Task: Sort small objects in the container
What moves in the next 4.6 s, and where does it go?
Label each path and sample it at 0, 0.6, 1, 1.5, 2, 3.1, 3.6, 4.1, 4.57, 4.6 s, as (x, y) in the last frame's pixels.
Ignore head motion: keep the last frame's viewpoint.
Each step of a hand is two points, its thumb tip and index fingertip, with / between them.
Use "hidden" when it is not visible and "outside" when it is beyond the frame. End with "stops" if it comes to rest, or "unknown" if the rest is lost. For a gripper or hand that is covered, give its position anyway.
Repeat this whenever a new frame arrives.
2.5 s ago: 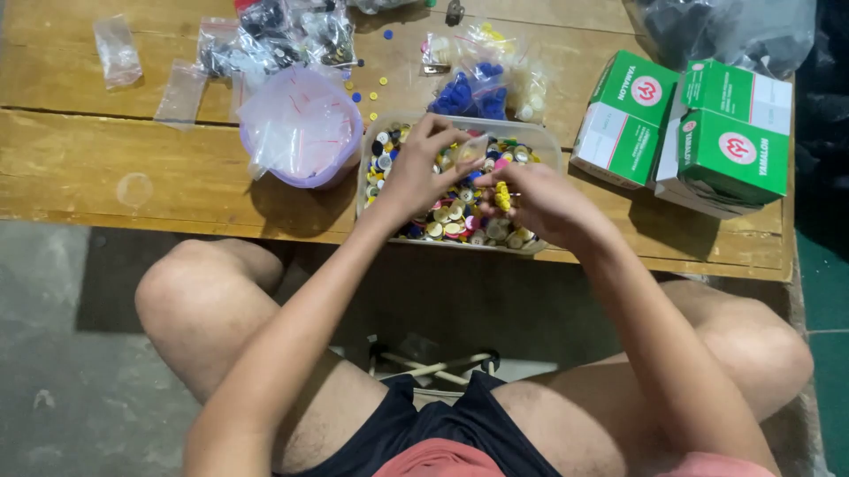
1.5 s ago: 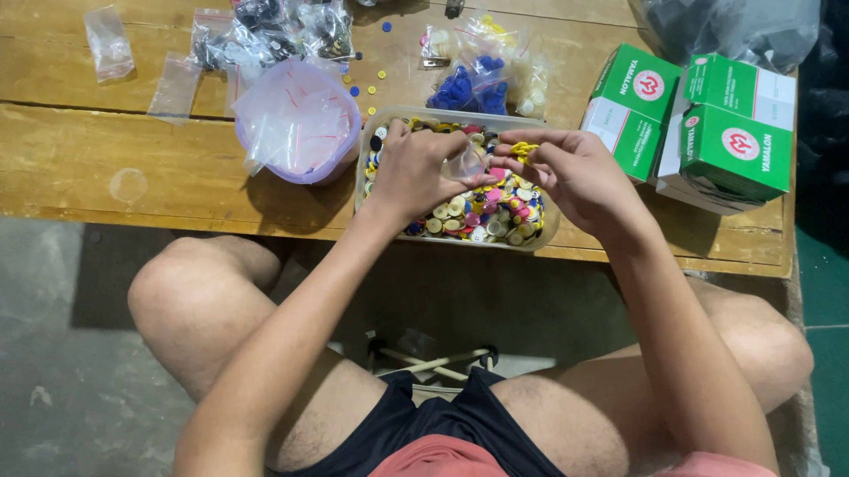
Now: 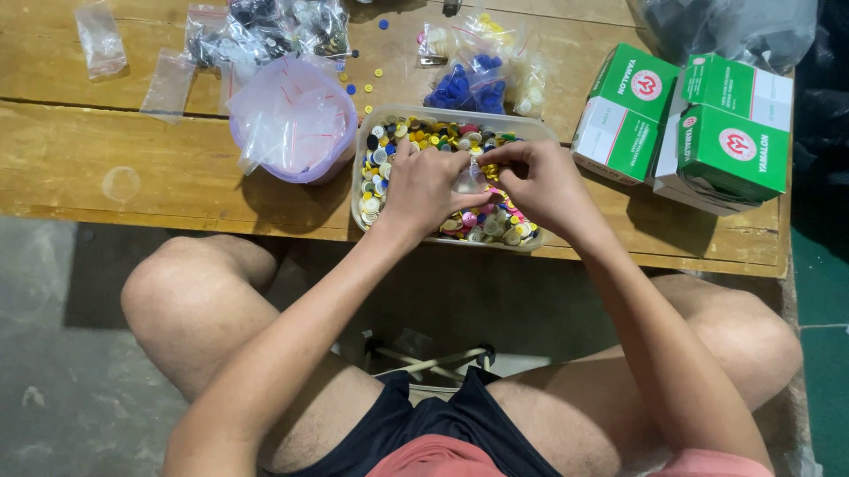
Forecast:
small clear zip bag for yellow buttons: (468, 176) (468, 177) (469, 175) (472, 176) (474, 175) (441, 132) (436, 129) (438, 133) (447, 145) (447, 145)
left hand: (492, 197)/(462, 176) (494, 200)/(462, 179) (493, 195)/(462, 175) (493, 203)/(462, 177) (500, 193)/(474, 179) (451, 106)/(462, 137) (454, 108)/(445, 116) (467, 125)/(446, 112) (479, 159)/(454, 109) (480, 161)/(456, 110)
right hand: (503, 178)/(482, 163) (504, 183)/(486, 156) (499, 180)/(485, 157) (490, 174)/(477, 154) (499, 166)/(488, 148) (495, 187)/(487, 183) (496, 187)/(489, 186) (500, 185)/(493, 183) (488, 193)/(483, 187) (488, 192)/(484, 186)

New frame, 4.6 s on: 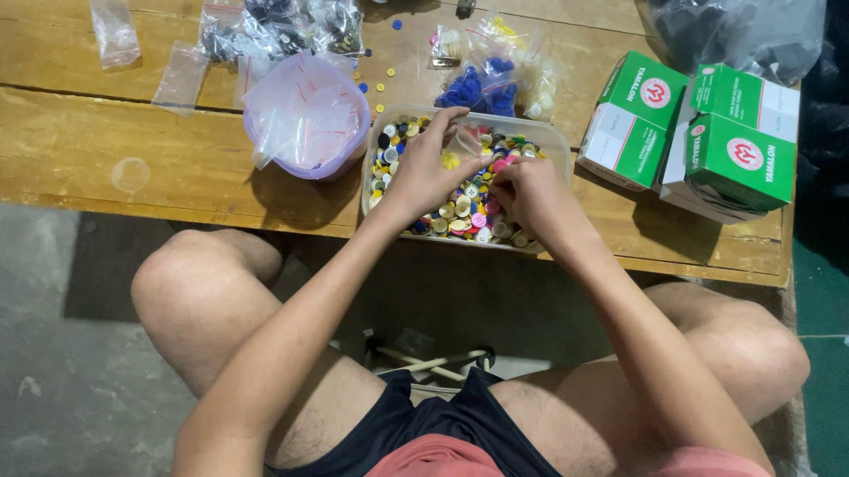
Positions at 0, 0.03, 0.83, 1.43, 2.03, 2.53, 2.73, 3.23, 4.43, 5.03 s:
small clear zip bag for yellow buttons: (459, 147) (459, 147) (468, 163) (442, 124) (447, 123) (449, 130) stops
left hand: (490, 162)/(467, 111) (491, 164)/(468, 112) (492, 176)/(485, 140) (469, 131)/(436, 103) (471, 136)/(428, 92) (440, 146)/(427, 144) (442, 130)/(444, 119) (422, 165)/(421, 149) (450, 124)/(455, 122) (448, 146)/(438, 135)
right hand: (496, 196)/(491, 189) (496, 195)/(492, 189) (484, 168)/(482, 162) (490, 178)/(494, 156) (481, 175)/(468, 152) (479, 169)/(471, 164) (482, 167)/(480, 165) (488, 147)/(490, 146) (466, 118)/(466, 105) (481, 87)/(480, 88)

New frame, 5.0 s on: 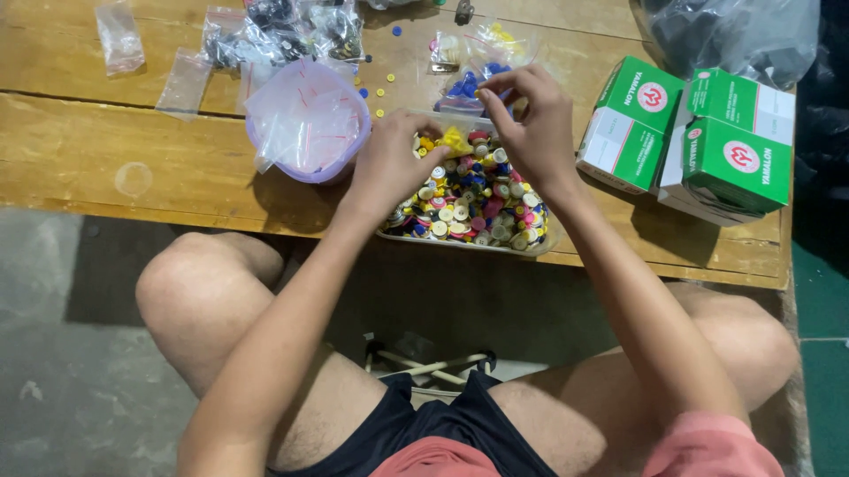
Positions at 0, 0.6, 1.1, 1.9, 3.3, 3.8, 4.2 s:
left hand: (449, 148)/(439, 138) (457, 133)/(456, 115) (455, 161)/(460, 123) (475, 143)/(476, 118) (468, 143)/(464, 114) (427, 153)/(421, 154) (425, 180)/(420, 178)
right hand: (481, 91)/(480, 91) (470, 113)/(467, 114) (454, 139)/(462, 133) (464, 132)/(468, 119) (488, 115)/(480, 104) (495, 168)/(495, 158) (488, 173)/(490, 169)

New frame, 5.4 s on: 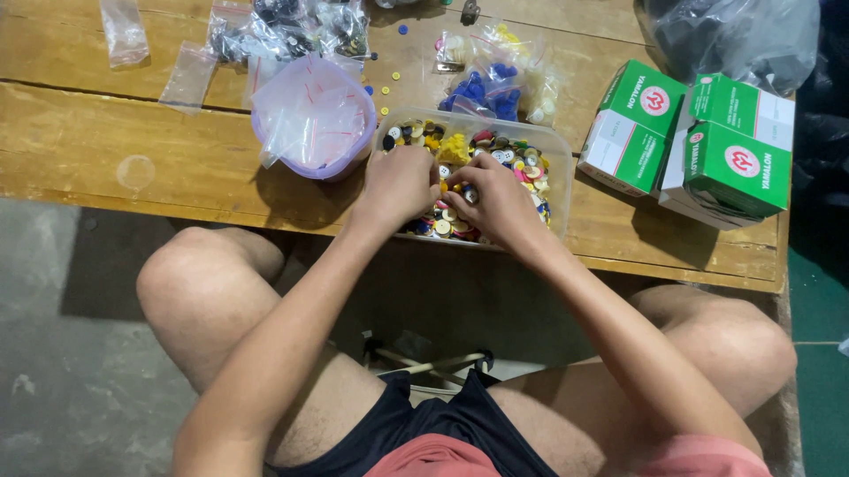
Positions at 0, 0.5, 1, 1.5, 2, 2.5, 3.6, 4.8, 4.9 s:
left hand: (437, 188)/(433, 190) (442, 178)/(437, 187) (425, 190)/(429, 185) (435, 193)/(430, 190) (432, 195)/(427, 191) (439, 182)/(449, 191) (467, 177)/(473, 175) (453, 175)/(450, 181) (454, 177)/(452, 183)
right hand: (451, 195)/(448, 188) (449, 199)/(447, 190) (467, 192)/(467, 186) (455, 195)/(452, 188) (454, 189)/(456, 184) (484, 185)/(491, 183) (477, 187)/(472, 177) (497, 175)/(480, 157) (500, 175)/(481, 157)

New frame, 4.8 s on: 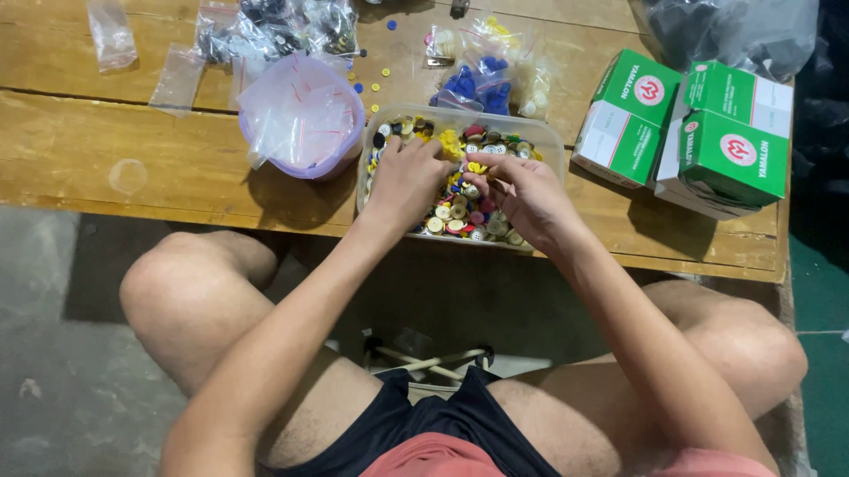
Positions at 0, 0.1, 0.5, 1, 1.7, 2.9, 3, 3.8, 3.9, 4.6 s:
bunch of yellow buttons: (476, 168) (476, 168) (479, 180) hidden hidden (492, 187) (490, 186) (480, 192) stops
left hand: (444, 172)/(441, 178) (445, 174)/(443, 180) (475, 169)/(475, 170) (427, 181)/(427, 172) (436, 177)/(432, 176) (479, 185)/(489, 186) (479, 188)/(488, 184) (476, 183)/(476, 182) (476, 184)/(477, 183) (481, 190)/(481, 184)
right hand: (486, 172)/(469, 154) (489, 171)/(470, 154) (485, 166)/(471, 163) (476, 159)/(498, 193) (499, 198)/(471, 180) (500, 144)/(463, 163) (499, 147)/(462, 167) (496, 153)/(464, 171) stops

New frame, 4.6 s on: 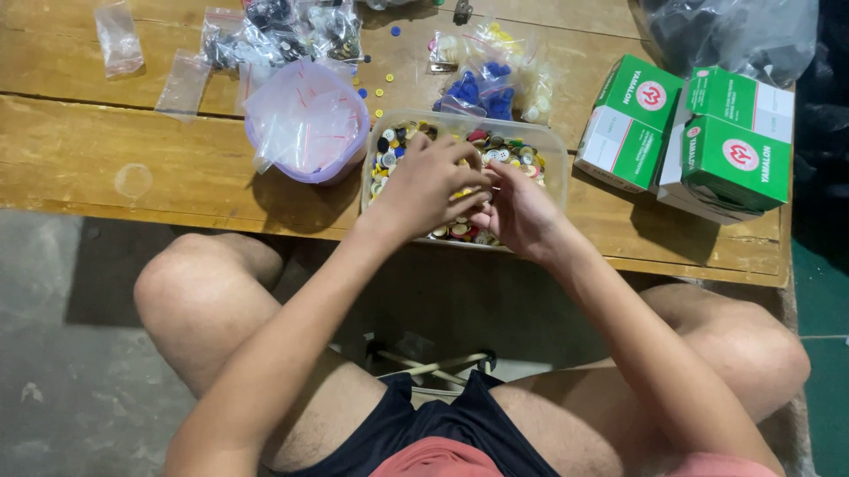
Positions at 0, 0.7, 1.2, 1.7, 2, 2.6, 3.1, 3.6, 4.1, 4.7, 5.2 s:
small clear zip bag for yellow buttons: (455, 127) (455, 127) (455, 127) (455, 127) (455, 127) (452, 134) (490, 141) (468, 146) (474, 156) (491, 164) (483, 163)
bunch of yellow buttons: (481, 195) (480, 191) (484, 187) (486, 189) (495, 186) (503, 178) (535, 144) hidden hidden hidden hidden
left hand: (482, 195)/(482, 189) (477, 178)/(478, 172) (462, 189)/(463, 186) (466, 181)/(463, 179) (460, 186)/(462, 161) (481, 137)/(454, 88) (483, 146)/(483, 117) (504, 148)/(485, 131) (499, 159)/(491, 145) (510, 178)/(500, 155) (507, 179)/(497, 159)
right hand: (494, 160)/(469, 176) (497, 151)/(469, 166) (503, 146)/(467, 160) (502, 152)/(470, 161) (501, 191)/(476, 162) (503, 167)/(481, 161) (541, 153)/(517, 128) (534, 144)/(512, 138) (527, 139)/(511, 141) (503, 136)/(486, 133) (496, 143)/(483, 115)

